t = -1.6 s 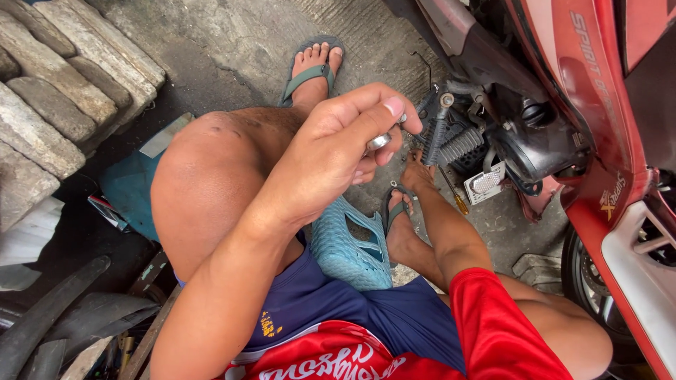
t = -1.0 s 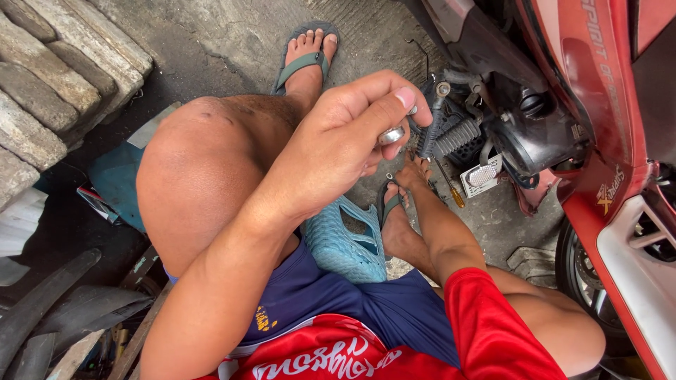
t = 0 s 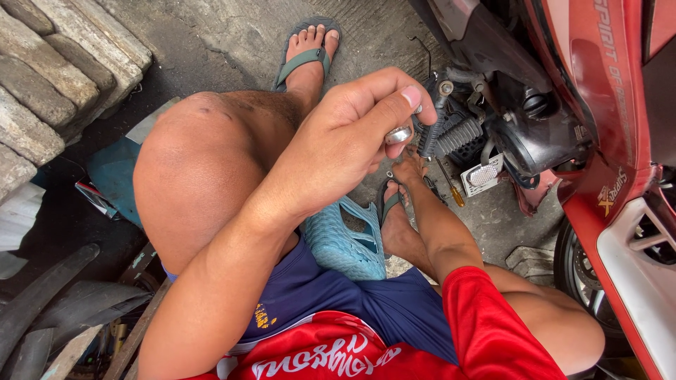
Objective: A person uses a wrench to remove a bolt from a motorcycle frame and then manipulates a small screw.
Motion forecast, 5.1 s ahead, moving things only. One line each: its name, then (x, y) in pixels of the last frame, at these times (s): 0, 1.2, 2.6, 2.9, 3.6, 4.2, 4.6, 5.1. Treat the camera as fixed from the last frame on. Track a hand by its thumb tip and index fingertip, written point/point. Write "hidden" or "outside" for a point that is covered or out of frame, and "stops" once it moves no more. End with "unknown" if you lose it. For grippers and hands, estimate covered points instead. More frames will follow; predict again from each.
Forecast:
silver combination wrench: (398, 135) (407, 150) (405, 304) (393, 312) (359, 346) outside outside outside
small silver bolt: (418, 109) hidden hidden hidden (386, 338) outside outside outside
left hand: (416, 92)/(430, 121) (409, 140)/(426, 161) (409, 297)/(411, 306) (408, 307)/(410, 317) (386, 340)/(410, 337) outside outside outside
right hand: (395, 163)/(401, 147) (399, 239)/(430, 204) outside outside outside outside outside outside

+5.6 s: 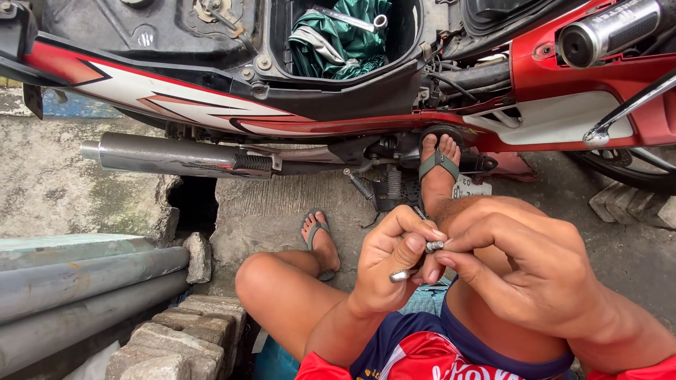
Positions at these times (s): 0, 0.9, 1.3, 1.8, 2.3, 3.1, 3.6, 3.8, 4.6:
silver combination wrench: (402, 275) (413, 278) (426, 263) (406, 256) (407, 263) (419, 274) stops
small silver bolt: (434, 246) (439, 242) (450, 230) (435, 228) (435, 227) (451, 239) stops
left hand: (416, 239)/(435, 241) (424, 238)/(436, 239) (436, 227)/(447, 229) (421, 218)/(429, 224) (422, 228)/(428, 225) (435, 239)/(434, 236) (431, 239)/(437, 239) (431, 235)/(436, 236) (434, 237)/(430, 240)
right hand: (447, 255)/(451, 251) (453, 261)/(445, 258) (461, 264)/(456, 252) (462, 254)/(462, 240) (465, 246)/(462, 241) (467, 252)/(461, 248) (467, 245)/(467, 248) (467, 253)/(468, 254) (458, 248)/(458, 251)

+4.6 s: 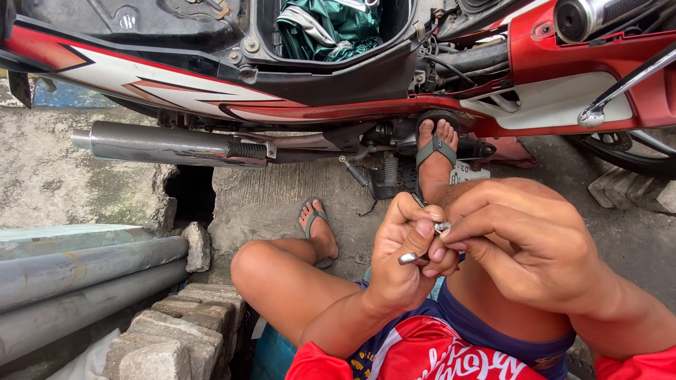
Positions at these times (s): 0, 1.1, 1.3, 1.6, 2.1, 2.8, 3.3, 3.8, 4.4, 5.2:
silver combination wrench: (412, 259) (418, 270) (415, 262) (416, 261) (416, 258) (413, 255) (418, 256) (424, 259) (425, 258) (426, 252)
small silver bolt: (441, 227) (449, 237) (445, 230) (445, 229) (444, 228) (445, 220) (451, 224) (461, 234) stops
thin copper wire: hidden (459, 242) (460, 239) (459, 227) (458, 229) (462, 218) (459, 220) hidden hidden hidden
left hand: (427, 224)/(424, 227) (433, 233)/(440, 231) (429, 227)/(441, 225) (429, 225)/(443, 224) (431, 221)/(447, 222) (430, 218)/(440, 214) (438, 223)/(441, 222) (450, 229)/(448, 228) (449, 227)/(453, 228) (450, 220)/(445, 232)
right hand: (451, 234)/(451, 237) (467, 251)/(470, 248) (472, 243)/(468, 243) (471, 233)/(469, 230) (471, 232)/(467, 233) (475, 224)/(469, 218) (478, 227)/(468, 219) (478, 228)/(465, 224) (475, 230)/(462, 227) (470, 228)/(460, 227)

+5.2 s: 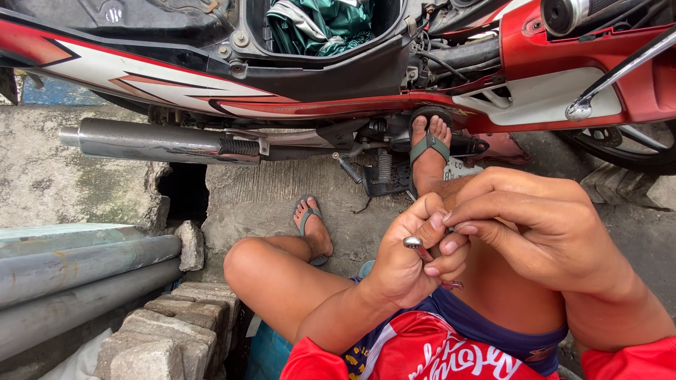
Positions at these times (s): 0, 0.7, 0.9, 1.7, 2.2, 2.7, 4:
silver combination wrench: (418, 247) (419, 250) (420, 251) (419, 252) (418, 253) (417, 255) (421, 271)
small silver bolt: (449, 229) (456, 234) (457, 236) (460, 243) (460, 244) (460, 248) (464, 265)
left hand: (442, 215)/(437, 227) (443, 219)/(439, 228) (444, 219)/(440, 228) (445, 223)/(441, 234) (444, 226)/(448, 233) (444, 226)/(444, 235) (450, 249)/(456, 251)
right hand: (461, 222)/(451, 221) (468, 224)/(459, 227) (467, 226)/(458, 229) (461, 231)/(449, 229) (470, 232)/(461, 235) (467, 234)/(457, 240) (476, 248)/(469, 253)

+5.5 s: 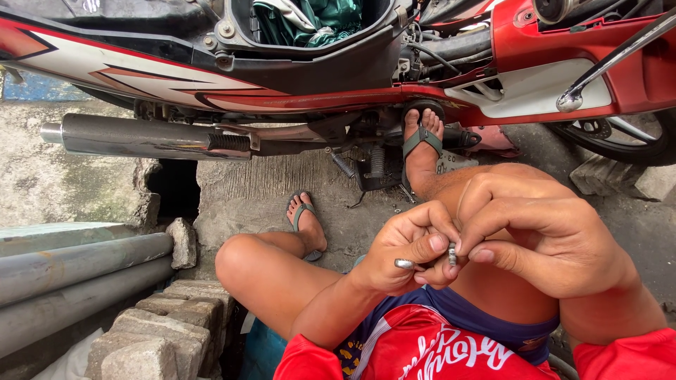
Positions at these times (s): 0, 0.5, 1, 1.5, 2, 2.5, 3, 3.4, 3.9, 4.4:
silver combination wrench: (409, 265) (407, 255) (400, 258) (401, 257) (408, 259) (411, 261) (423, 277) (424, 286) (419, 274) (416, 270)
small silver bolt: (452, 254) (448, 247) (444, 246) (444, 244) (452, 244) (456, 246) (464, 260) (466, 276) (461, 262) (458, 257)
thin copper wire: (458, 211) (456, 212) (459, 210) (460, 208) (454, 233) (449, 232) (451, 237) (452, 241) stops
left hand: (440, 241)/(453, 240) (438, 232)/(442, 236) (433, 233)/(445, 238) (432, 230)/(444, 233) (440, 232)/(444, 233) (447, 234)/(440, 234) (454, 248)/(444, 248) (460, 270)/(447, 262) (453, 254)/(443, 249) (449, 248)/(442, 244)
right hand: (471, 251)/(462, 254) (465, 240)/(458, 245) (468, 247)/(458, 243) (466, 243)/(461, 237) (463, 243)/(460, 236) (457, 234)/(454, 229) (460, 240)/(464, 246) (465, 254)/(461, 261) (460, 243)/(460, 246) (459, 243)/(460, 244)

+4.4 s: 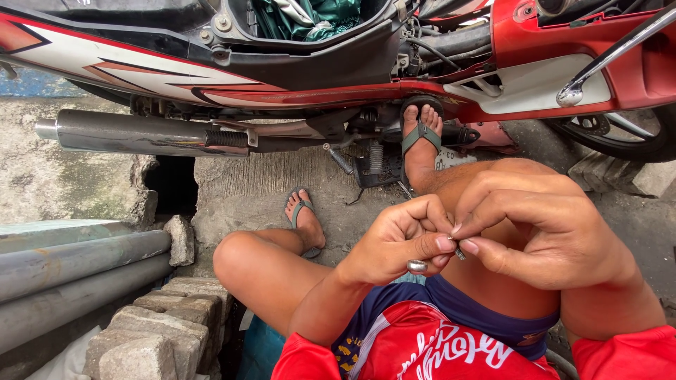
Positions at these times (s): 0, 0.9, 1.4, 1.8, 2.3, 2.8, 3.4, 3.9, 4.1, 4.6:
silver combination wrench: (416, 266) (415, 267) (416, 266) (401, 246) (398, 240) (400, 241) (397, 240) (399, 242) (401, 240) (406, 244)
small silver bolt: (458, 252) (458, 254) (460, 256) (448, 234) (439, 231) (442, 234) (438, 233) (441, 233) (443, 231) (449, 235)
thin copper wire: (452, 239) (449, 239) (456, 243) (458, 217) (448, 230) (446, 225) (446, 223) (446, 222) (449, 220) (458, 216)
left hand: (449, 243)/(442, 240) (449, 245)/(442, 240) (451, 244)/(448, 243) (438, 223)/(439, 225) (429, 213)/(429, 224) (433, 217)/(433, 226) (430, 213)/(433, 226) (431, 216)/(434, 224) (432, 214)/(434, 223) (440, 219)/(452, 227)
right hand: (459, 238)/(460, 239) (462, 243)/(458, 242) (469, 244)/(466, 246) (473, 221)/(472, 218) (463, 238)/(456, 231) (454, 234)/(451, 229) (456, 237)/(453, 229) (452, 233)/(453, 229) (452, 230)/(449, 227) (473, 225)/(472, 219)

